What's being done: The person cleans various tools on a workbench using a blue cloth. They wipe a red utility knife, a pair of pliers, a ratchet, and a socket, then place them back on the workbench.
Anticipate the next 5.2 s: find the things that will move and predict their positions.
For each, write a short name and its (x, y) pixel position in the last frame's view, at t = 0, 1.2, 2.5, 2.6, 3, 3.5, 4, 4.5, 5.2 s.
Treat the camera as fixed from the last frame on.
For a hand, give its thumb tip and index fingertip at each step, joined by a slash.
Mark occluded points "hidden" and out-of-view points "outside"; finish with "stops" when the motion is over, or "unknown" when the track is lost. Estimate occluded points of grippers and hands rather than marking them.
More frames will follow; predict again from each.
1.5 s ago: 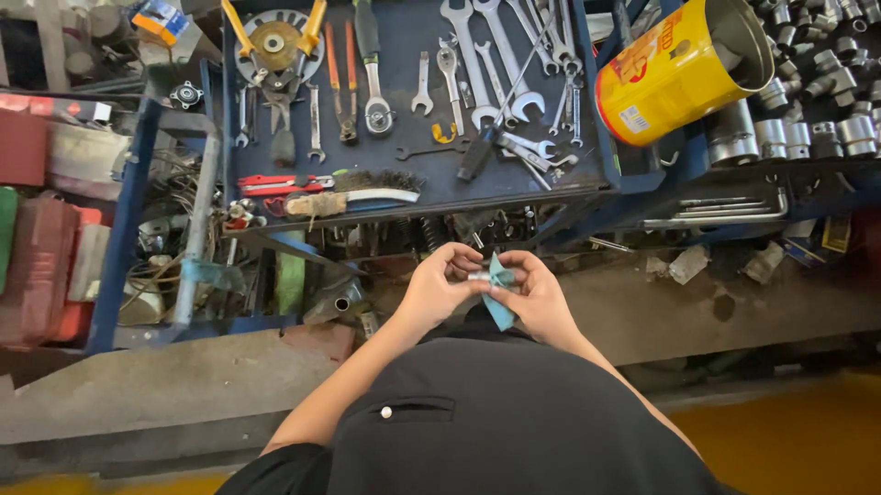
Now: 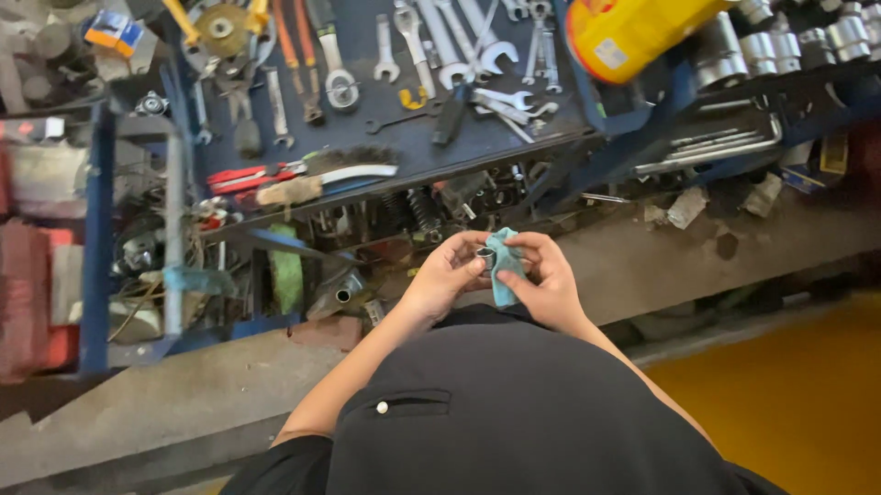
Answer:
blue cloth: (505, 264) (798, 283) outside outside outside outside outside outside (687, 232)
small chrome socket: (485, 257) (769, 284) (765, 105) (767, 105) (802, 98) (762, 110) (735, 120) (775, 103) hidden
left hand: (482, 257)/(490, 241) (782, 278)/(782, 268) (765, 123)/(766, 82) (762, 118)/(763, 87) (797, 108)/(798, 78) (765, 111)/(748, 96) (725, 124)/(723, 121) (765, 96)/(761, 80) (662, 246)/(656, 226)
right hand: (506, 269)/(515, 239) (783, 303)/(796, 285) outside outside outside outside outside outside (702, 228)/(675, 218)

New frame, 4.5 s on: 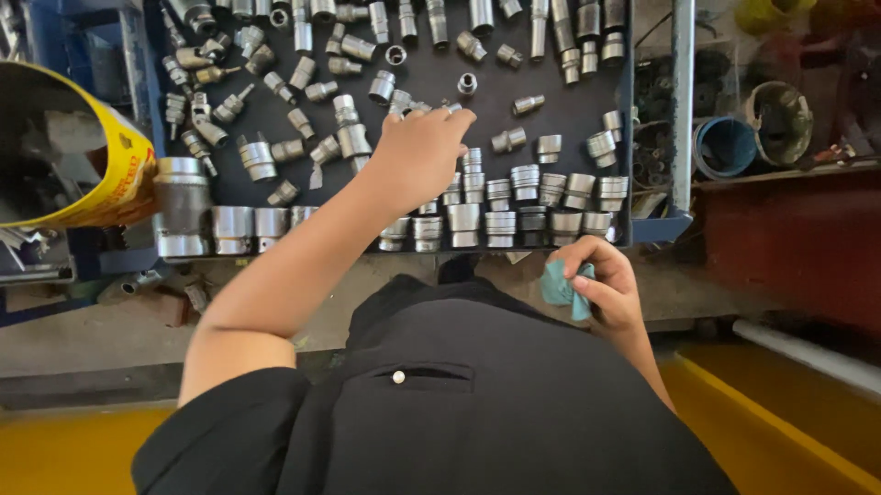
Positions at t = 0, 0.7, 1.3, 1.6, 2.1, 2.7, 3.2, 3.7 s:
blue cloth: (566, 286) (335, 290) (235, 338) (231, 328) (216, 258) (265, 227) (274, 226) (272, 228)
short open-end wrench: outside outside outside outside outside outside (74, 66) (66, 59)
left hand: (459, 151)/(463, 130) (313, 300)/(327, 273) (212, 338)/(208, 334) (198, 330)/(197, 325) (166, 269)/(174, 261) (102, 141)/(91, 128) (180, 88)/(179, 89) (210, 99)/(201, 97)
right hand: (573, 280)/(571, 272) (341, 291)/(313, 277) (248, 342)/(227, 316) (243, 329)/(238, 321) (220, 245)/(206, 247) (264, 200)/(249, 198) (283, 202)/(269, 193) (281, 207)/(267, 201)

